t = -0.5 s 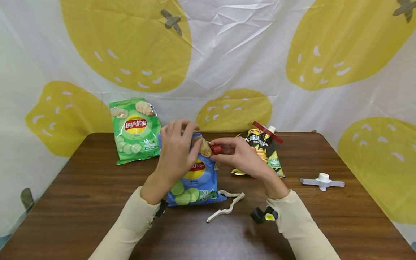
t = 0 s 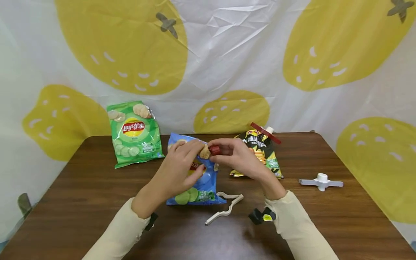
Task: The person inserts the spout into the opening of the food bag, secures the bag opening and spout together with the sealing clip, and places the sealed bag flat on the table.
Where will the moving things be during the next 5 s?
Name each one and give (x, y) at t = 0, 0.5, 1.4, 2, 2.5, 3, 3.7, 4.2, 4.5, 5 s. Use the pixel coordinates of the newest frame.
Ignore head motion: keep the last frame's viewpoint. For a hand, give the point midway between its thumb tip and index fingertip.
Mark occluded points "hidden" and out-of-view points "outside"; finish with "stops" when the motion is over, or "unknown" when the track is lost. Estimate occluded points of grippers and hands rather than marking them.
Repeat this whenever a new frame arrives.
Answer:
blue Lay's chip bag: (194, 173) (193, 180) (198, 190) (197, 190) (191, 187) (191, 187) (192, 187) (200, 193) stops
red-capped spout: (214, 150) (211, 154) (209, 155) (202, 151) hidden hidden (203, 152) (207, 154) (211, 158) (215, 163)
cream sealing clip: (226, 205) (226, 205) (226, 205) (226, 205) (220, 208) (220, 203) (230, 170) (211, 166) (207, 165) (208, 163)
left hand: (208, 153) (208, 154) (211, 156) (212, 155) (208, 154) (208, 154) (206, 151) (207, 153) (210, 156) (213, 162)
right hand: (210, 153) (207, 154) (209, 148) (217, 155) (230, 201) (230, 204) (239, 181) (220, 172) (215, 173) (217, 163)

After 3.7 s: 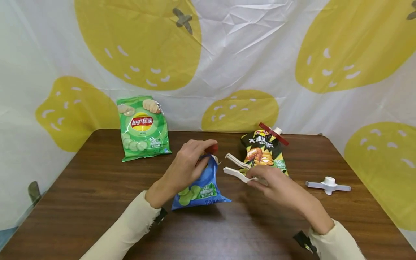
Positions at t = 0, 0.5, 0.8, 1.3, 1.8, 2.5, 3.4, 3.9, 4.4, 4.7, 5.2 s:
blue Lay's chip bag: (200, 183) (208, 189) (205, 189) (205, 189) (207, 190) (207, 184) (209, 188) (207, 188) (206, 192) (204, 191) (205, 189)
red-capped spout: (212, 149) (216, 151) (220, 155) (224, 161) (223, 160) (223, 156) (224, 157) (226, 161) (225, 161) (226, 160) (231, 160)
cream sealing clip: (239, 168) (221, 163) (217, 162) (218, 160) (218, 161) (217, 158) (219, 159) (221, 162) (217, 161) (217, 157) (223, 157)
left hand: (215, 149) (217, 150) (219, 153) (222, 160) (221, 159) (219, 153) (222, 158) (222, 157) (207, 155) (208, 156) (214, 150)
right hand: (247, 180) (228, 170) (224, 170) (226, 161) (224, 161) (222, 157) (222, 159) (222, 162) (221, 162) (222, 161) (226, 161)

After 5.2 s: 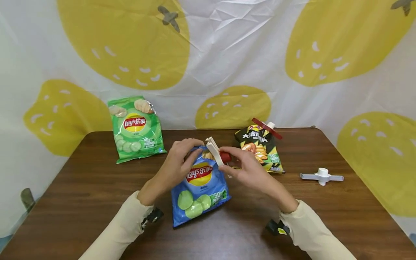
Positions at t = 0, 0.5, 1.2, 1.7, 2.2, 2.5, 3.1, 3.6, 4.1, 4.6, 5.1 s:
blue Lay's chip bag: (199, 186) (199, 189) (197, 195) (196, 199) (197, 202) (197, 200) (196, 195) (201, 178) (202, 162) (200, 150) (201, 139)
red-capped spout: (225, 157) (224, 161) (222, 165) hidden hidden hidden (224, 167) (230, 158) (235, 147) (233, 139) (227, 121)
cream sealing clip: (216, 154) (215, 158) (212, 161) (212, 162) (212, 166) (212, 163) (214, 163) (219, 154) (227, 145) (226, 137) (222, 121)
left hand: (207, 148) (208, 151) (212, 154) (215, 159) (216, 163) (216, 160) (212, 155) (184, 150) (192, 171) (190, 163) (194, 150)
right hand: (220, 158) (218, 162) (213, 167) (215, 167) (217, 170) (215, 168) (215, 169) (222, 160) (226, 148) (235, 146) (223, 153)

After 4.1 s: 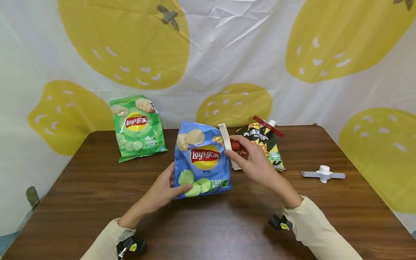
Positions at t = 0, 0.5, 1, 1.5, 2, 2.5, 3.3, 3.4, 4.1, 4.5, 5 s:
blue Lay's chip bag: (202, 160) (201, 148) (202, 137) (208, 141) (210, 144) (212, 144) stops
red-capped spout: (235, 145) (234, 137) (228, 119) (231, 125) (232, 130) (234, 129) stops
cream sealing clip: (227, 143) (227, 135) (222, 119) (225, 124) (226, 128) (227, 128) (228, 128) (227, 129) (229, 133) stops
left hand: (193, 169) (191, 161) (194, 148) (203, 152) (205, 152) (204, 152) (197, 146) (194, 144) (156, 141) (132, 137) (127, 144)
right hand: (226, 146) (235, 144) (224, 151) (228, 146) (229, 149) (231, 148) (232, 146) (228, 146) (185, 145) (159, 143) (160, 144)

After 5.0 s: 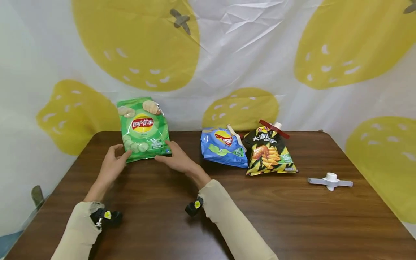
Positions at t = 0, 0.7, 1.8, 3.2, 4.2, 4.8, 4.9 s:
green Lay's chip bag: (143, 129) (139, 138) (143, 145) (220, 188) (226, 191) (230, 181) (231, 182)
grey sealing clip with white spout: (331, 181) (331, 181) (331, 181) (331, 181) (330, 181) (323, 186) (319, 183)
left hand: (133, 145) (140, 154) (143, 160) (206, 200) (209, 206) (205, 190) (206, 191)
right hand: (166, 146) (174, 148) (174, 156) (245, 199) (322, 168) (320, 181) (315, 179)

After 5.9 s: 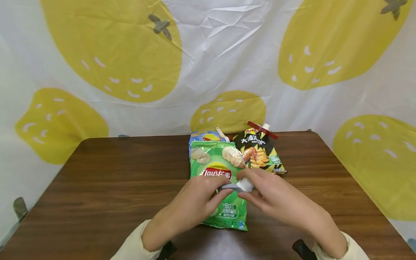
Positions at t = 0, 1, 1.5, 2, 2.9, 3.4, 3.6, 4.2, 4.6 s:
green Lay's chip bag: (218, 184) (218, 184) (218, 184) (218, 184) (218, 184) (218, 184) (218, 184) (217, 185) (215, 196)
grey sealing clip with white spout: (242, 186) (234, 180) (235, 180) (234, 185) (231, 188) (269, 184) (272, 185) (269, 183) (269, 182)
left hand: (234, 187) (225, 185) (227, 182) (223, 188) (221, 182) (219, 174) (222, 170) (224, 145) (218, 148)
right hand: (238, 184) (233, 178) (233, 177) (230, 181) (233, 181) (264, 180) (268, 180) stops

